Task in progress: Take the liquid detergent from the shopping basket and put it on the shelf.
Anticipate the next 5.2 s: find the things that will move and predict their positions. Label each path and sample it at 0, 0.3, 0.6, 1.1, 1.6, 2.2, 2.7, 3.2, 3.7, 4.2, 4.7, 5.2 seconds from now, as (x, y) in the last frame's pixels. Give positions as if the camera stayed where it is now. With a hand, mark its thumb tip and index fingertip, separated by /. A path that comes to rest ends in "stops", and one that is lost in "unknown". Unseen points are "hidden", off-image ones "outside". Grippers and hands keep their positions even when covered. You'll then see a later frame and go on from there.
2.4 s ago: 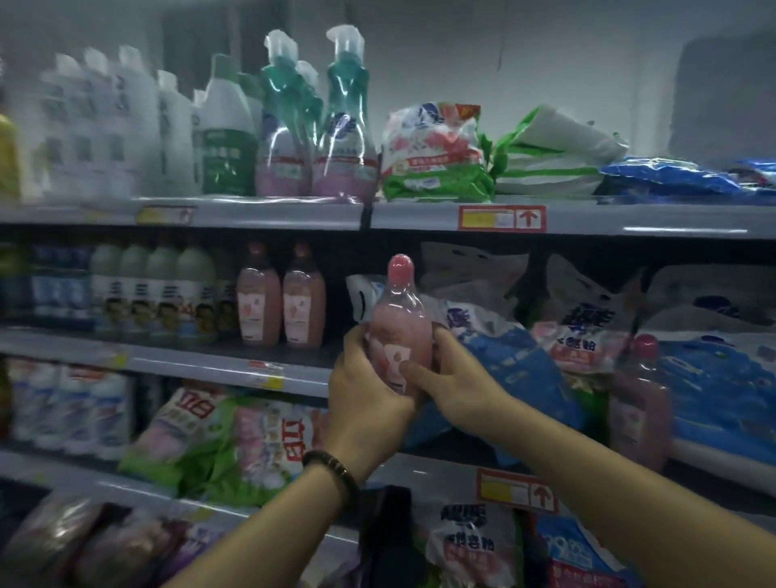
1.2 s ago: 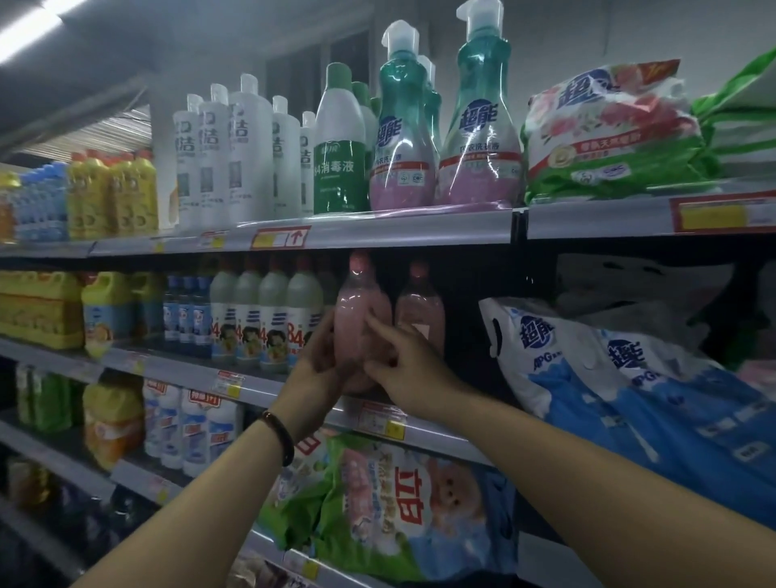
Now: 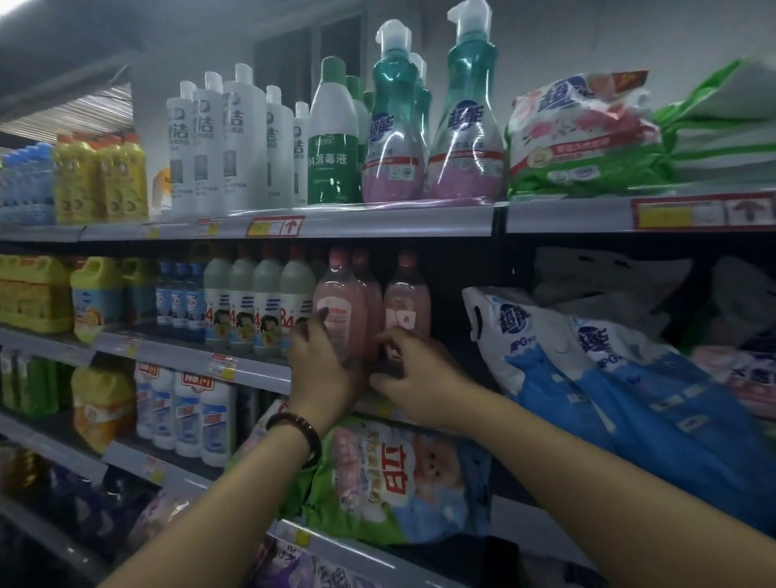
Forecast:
pink detergent bottle: outside outside outside outside outside (489, 371) (394, 315) stops
left hand: (355, 355)/(331, 316) (538, 461)/(542, 421) outside outside outside (527, 412)/(498, 373) (411, 341)/(390, 313) (410, 339)/(384, 318) outside outside outside outside
right hand: (371, 372)/(369, 343) (565, 456)/(571, 417) outside outside outside (627, 508)/(617, 459) (535, 445)/(537, 408) (544, 429)/(552, 396) outside outside outside outside

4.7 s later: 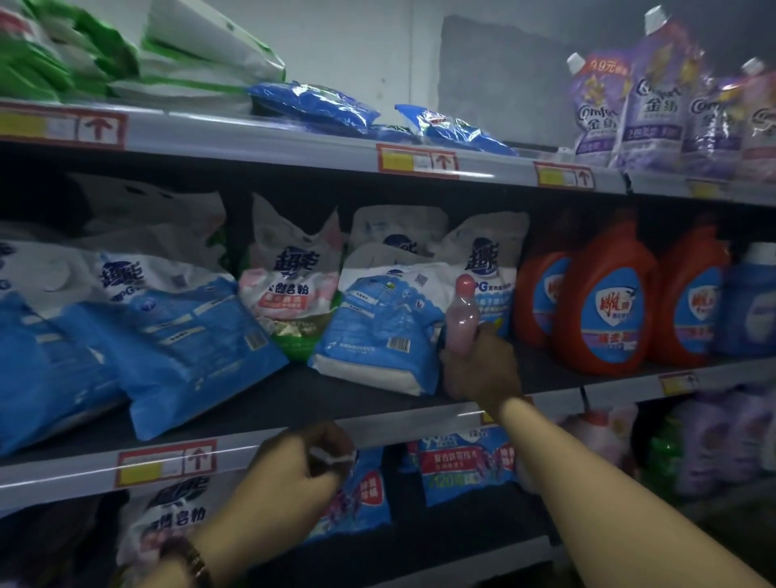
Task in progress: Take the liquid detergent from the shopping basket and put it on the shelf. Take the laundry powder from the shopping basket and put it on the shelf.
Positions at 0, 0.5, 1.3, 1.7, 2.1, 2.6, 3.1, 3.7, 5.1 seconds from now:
pink detergent bottle: (462, 336) (289, 351) outside outside outside outside outside stops
blue and white detergent pouch: (170, 339) (170, 339) (170, 339) (170, 339) (170, 339) (170, 339) (176, 324) (172, 322) (434, 295)
blue and white detergent pouch: (36, 352) (36, 352) (36, 352) (36, 352) (36, 352) (36, 352) (52, 320) (82, 346) (82, 346)
left hand: (346, 463)/(351, 459) (282, 426)/(238, 357) outside outside outside outside (3, 368)/outside (129, 386)/(111, 351) (442, 336)/(439, 307)
right hand: (442, 350)/(468, 344) (287, 379)/(291, 351) outside outside/(32, 341) (71, 419)/(71, 329) (58, 427)/(59, 321) (99, 394)/(116, 337) (143, 371)/(166, 314) (441, 338)/(436, 310)

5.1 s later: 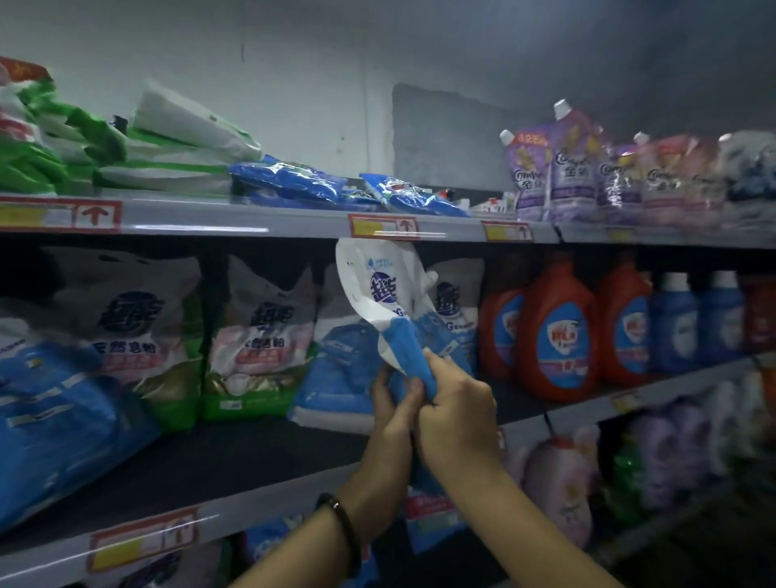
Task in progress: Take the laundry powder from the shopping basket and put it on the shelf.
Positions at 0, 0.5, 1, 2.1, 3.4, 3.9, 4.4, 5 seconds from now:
blue and white detergent pouch: (406, 339) (463, 329) (456, 335) (463, 346) stops
blue and white detergent pouch: (55, 424) (55, 424) (55, 424) (63, 396) (353, 359) (367, 348) (368, 350) (377, 353)
left hand: (419, 381)/(413, 354) (406, 432)/(407, 378) (412, 440)/(405, 380) (32, 432)/(1, 452) (338, 397)/(328, 378) (351, 370)/(345, 352) (348, 391)/(322, 380) (218, 566)/(221, 562)
right hand: (418, 382)/(411, 357) (444, 357)/(457, 325) (408, 368)/(426, 354) (21, 496)/(42, 420) (321, 457)/(368, 364) (343, 419)/(375, 347) (350, 434)/(374, 365) (314, 504)/(335, 456)

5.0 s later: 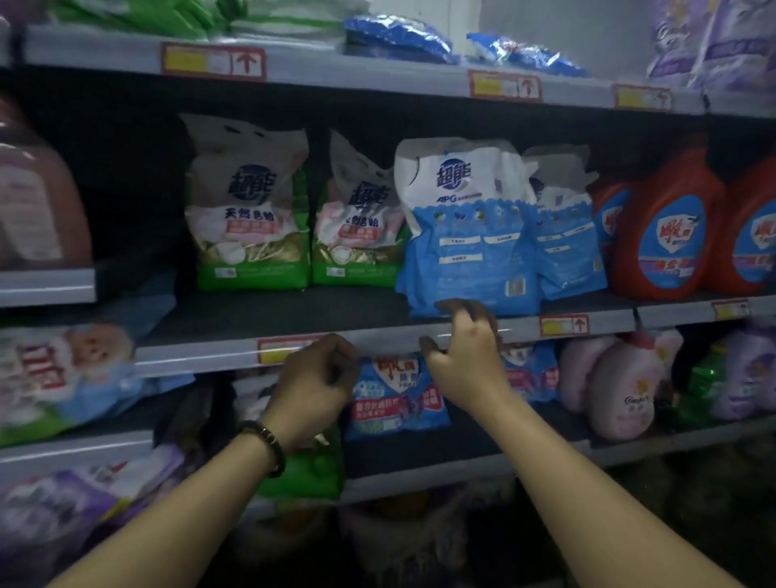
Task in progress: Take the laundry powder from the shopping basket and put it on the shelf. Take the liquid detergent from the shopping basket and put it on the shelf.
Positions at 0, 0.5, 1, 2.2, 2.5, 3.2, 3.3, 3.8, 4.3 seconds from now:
green and white soap powder bag: (291, 443) (285, 434) (294, 441) (283, 491) (276, 356) (248, 234) (245, 236) stops
left hand: (352, 368)/(355, 365) (261, 460)/(248, 450) (276, 431)/(265, 456) (227, 520)/(214, 526) (223, 353)/(214, 386) (251, 304)/(246, 281) (252, 312)/(247, 286) outside/(284, 562) outside
right hand: (423, 338)/(439, 306) (303, 454)/(315, 447) (294, 439)/(323, 438) (331, 481)/(332, 526) (320, 331)/(312, 372) (281, 304)/(285, 278) (283, 315)/(289, 288) (311, 552)/(300, 539) outside

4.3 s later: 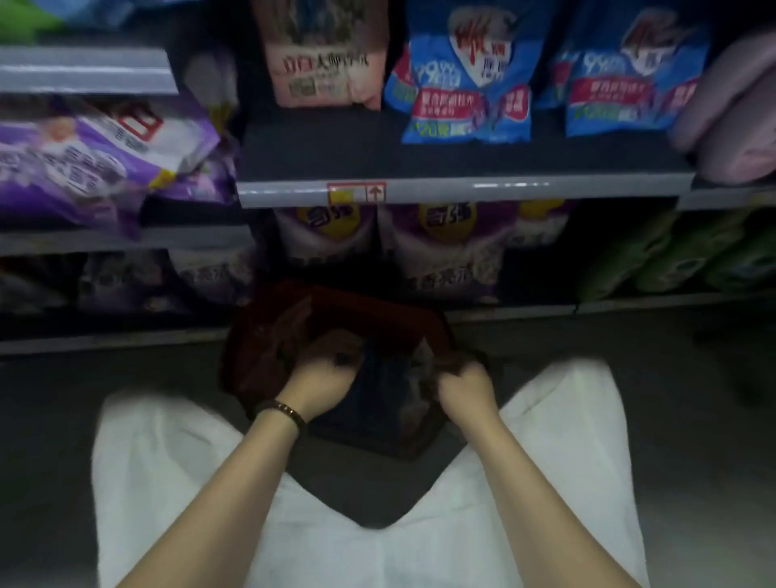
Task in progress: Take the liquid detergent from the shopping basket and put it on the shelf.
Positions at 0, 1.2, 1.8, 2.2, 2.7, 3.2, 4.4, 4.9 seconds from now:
blue and white detergent pouch: (400, 394) (406, 387) (411, 350) (458, 317) (608, 177) outside outside outside
left hand: (352, 358)/(357, 349) (366, 404)/(372, 397) (417, 421)/(398, 387) (425, 327)/(424, 331) (556, 181)/(548, 194) outside outside outside
right hand: (435, 369)/(427, 371) (403, 381)/(417, 377) (413, 304)/(424, 336) (492, 191)/(473, 233) (595, 324)/(674, 260) (775, 179)/outside outside outside

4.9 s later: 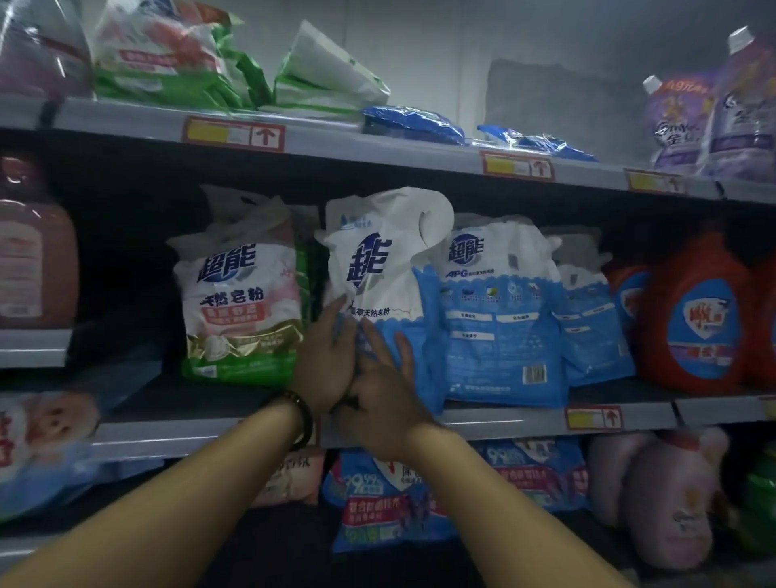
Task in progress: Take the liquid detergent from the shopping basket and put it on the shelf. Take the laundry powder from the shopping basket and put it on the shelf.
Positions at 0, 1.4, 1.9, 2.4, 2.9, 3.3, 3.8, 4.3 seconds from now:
blue and white detergent pouch: (386, 303) hidden hidden hidden hidden hidden hidden (382, 413)
left hand: (349, 313)/(346, 294) outside outside outside outside outside outside outside
right hand: (333, 400)/(319, 369) outside outside outside outside outside outside outside

